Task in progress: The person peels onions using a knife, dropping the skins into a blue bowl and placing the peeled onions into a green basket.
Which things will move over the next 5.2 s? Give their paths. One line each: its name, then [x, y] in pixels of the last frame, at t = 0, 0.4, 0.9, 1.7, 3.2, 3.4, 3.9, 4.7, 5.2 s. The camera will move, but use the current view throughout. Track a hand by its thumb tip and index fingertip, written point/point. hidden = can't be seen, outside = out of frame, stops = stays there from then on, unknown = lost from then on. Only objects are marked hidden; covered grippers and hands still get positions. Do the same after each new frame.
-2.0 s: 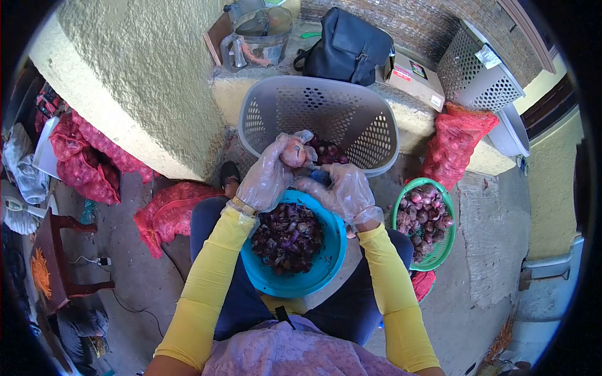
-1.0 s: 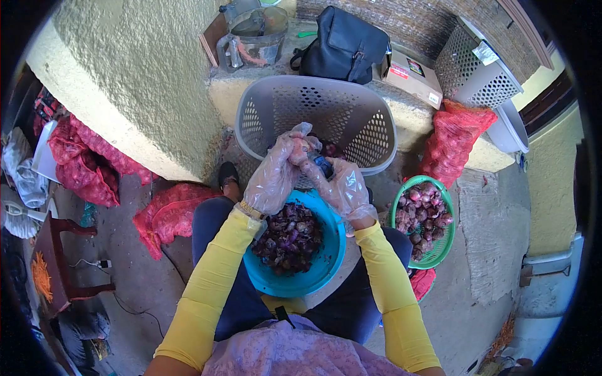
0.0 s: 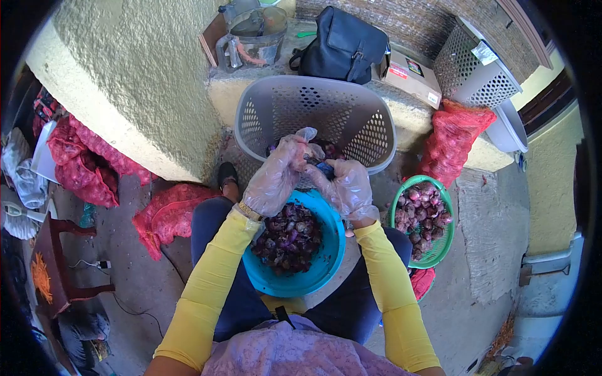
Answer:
small blue-handled knife: [321, 165] [323, 162] [322, 161] [322, 161] [322, 163] [322, 164] [322, 166] [317, 177] [320, 168]
right hand: [303, 173]/[323, 172] [305, 167]/[323, 166] [305, 169]/[328, 161] [307, 167]/[327, 162] [307, 172]/[329, 168] [306, 171]/[330, 168] [306, 173]/[328, 173] [298, 192]/[318, 178] [306, 179]/[327, 169]

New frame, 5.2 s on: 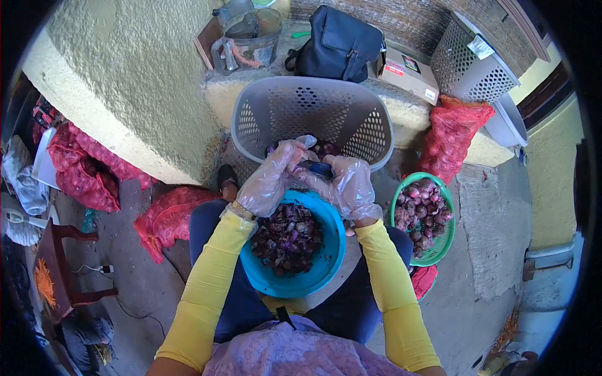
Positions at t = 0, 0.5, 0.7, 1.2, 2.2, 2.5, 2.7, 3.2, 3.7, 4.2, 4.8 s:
red onion: [294, 162] [296, 163] [296, 164] [292, 163] [293, 173] [294, 173] [293, 173] [293, 174] [293, 175] [292, 178] [291, 173]
small blue-handled knife: [316, 167] [315, 172] [315, 175] [303, 195] [319, 173] stops
left hand: [283, 144]/[303, 148] [282, 143]/[302, 147] [283, 143]/[305, 147] [280, 140]/[302, 145] [288, 141]/[306, 161] [289, 142]/[308, 159] [289, 142]/[305, 161] [290, 144]/[304, 166] [291, 147]/[305, 166] [292, 147]/[308, 168] [286, 143]/[301, 162]
right hand: [301, 179]/[323, 169] [298, 182]/[320, 174] [297, 187]/[318, 175] [292, 209]/[318, 197] [302, 188]/[321, 170] [301, 185]/[325, 171] [301, 185]/[325, 172] [299, 186]/[326, 176] [300, 185]/[327, 176] [301, 185]/[309, 173] [303, 184]/[324, 173]

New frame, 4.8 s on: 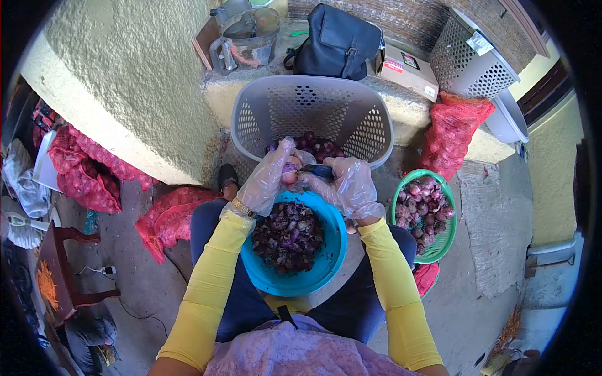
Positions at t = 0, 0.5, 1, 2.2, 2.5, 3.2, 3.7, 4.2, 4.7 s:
small blue-handled knife: [317, 170] [314, 170] [314, 173] [316, 168] [315, 169] [316, 169] [314, 173] [301, 192] [310, 172]
right hand: [302, 182]/[323, 171] [300, 181]/[320, 172] [298, 181]/[311, 180] [299, 180]/[317, 173] [299, 181]/[321, 172] [300, 181]/[322, 173] [299, 180]/[314, 178] [288, 207]/[307, 194] [290, 184]/[311, 170]

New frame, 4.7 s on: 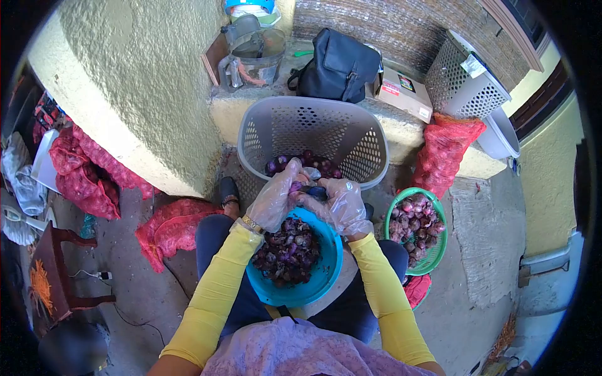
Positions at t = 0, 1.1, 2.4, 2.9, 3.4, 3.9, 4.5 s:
red onion: [296, 187] [293, 166] [296, 169] [295, 171] [295, 172] [296, 172] [294, 167]
small blue-handled knife: [314, 191] [306, 216] [318, 171] [320, 176] stops
left hand: [290, 158]/[308, 176] [278, 146]/[301, 147] [292, 140]/[313, 164] [292, 140]/[311, 167] [295, 143]/[306, 168] [293, 143]/[311, 171] [288, 136]/[305, 163]
right hand: [296, 202]/[315, 189] [295, 230]/[317, 215] [303, 178]/[325, 177] [304, 182]/[321, 178] [305, 183]/[316, 183] [306, 184]/[317, 180] [302, 190]/[319, 181]

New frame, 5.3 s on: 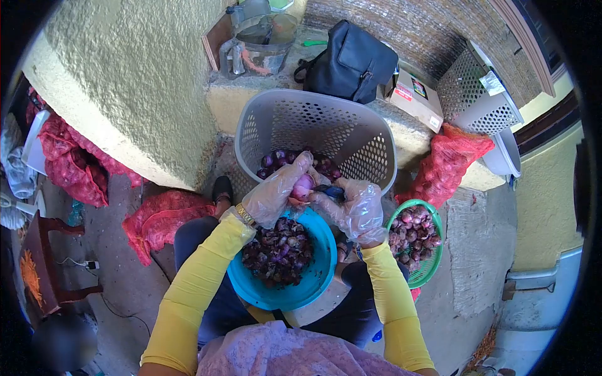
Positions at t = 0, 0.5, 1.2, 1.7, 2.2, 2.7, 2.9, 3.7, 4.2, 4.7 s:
red onion: [302, 187] [303, 188] [302, 187] [301, 188] [300, 185] [300, 187] [300, 186] [303, 181] [304, 177] [299, 174]
small blue-handled knife: [328, 190] [329, 191] [329, 191] [329, 193] [325, 198] [328, 192] [327, 194] [321, 191] [323, 202] [310, 216]
left hand: [302, 153]/[319, 180] [303, 157]/[317, 182] [303, 157]/[315, 183] [302, 157]/[315, 184] [301, 152]/[317, 180] [303, 154]/[317, 180] [302, 154]/[317, 179] [300, 147]/[320, 177] [301, 155]/[319, 172] [296, 149]/[313, 170]
right hand: [310, 200]/[335, 198] [310, 200]/[331, 194] [310, 200]/[331, 194] [310, 199]/[328, 193] [306, 207]/[325, 197] [308, 198]/[327, 192] [308, 200]/[323, 194] [300, 218]/[328, 194] [306, 212]/[322, 201] [301, 237]/[323, 216]

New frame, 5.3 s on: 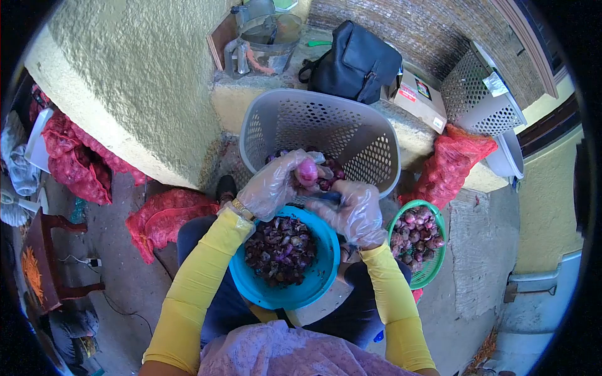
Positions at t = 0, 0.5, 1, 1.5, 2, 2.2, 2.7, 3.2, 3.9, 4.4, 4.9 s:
red onion: [307, 172] [305, 179] [307, 181] stops
small blue-handled knife: [326, 196] [334, 185] [333, 186] [334, 187] [334, 188] [334, 188] [334, 188] [333, 190] [335, 189] [334, 191] [333, 195]
left hand: [302, 150]/[320, 161] [309, 159]/[325, 165] [310, 163]/[327, 169] [314, 165]/[333, 169] [315, 166]/[334, 166] [317, 165]/[334, 167] [316, 165]/[334, 166] [318, 162]/[334, 166] [317, 165]/[335, 166] [318, 165]/[335, 170] [312, 164]/[330, 168]
right hand: [307, 213]/[333, 204] [316, 194]/[330, 179] [316, 195]/[332, 183] [319, 197]/[333, 184] [316, 197]/[335, 187] [318, 196]/[335, 186] [320, 196]/[338, 186] [318, 197]/[332, 187] [318, 195]/[338, 188] [318, 197]/[333, 191] [314, 206]/[328, 187]

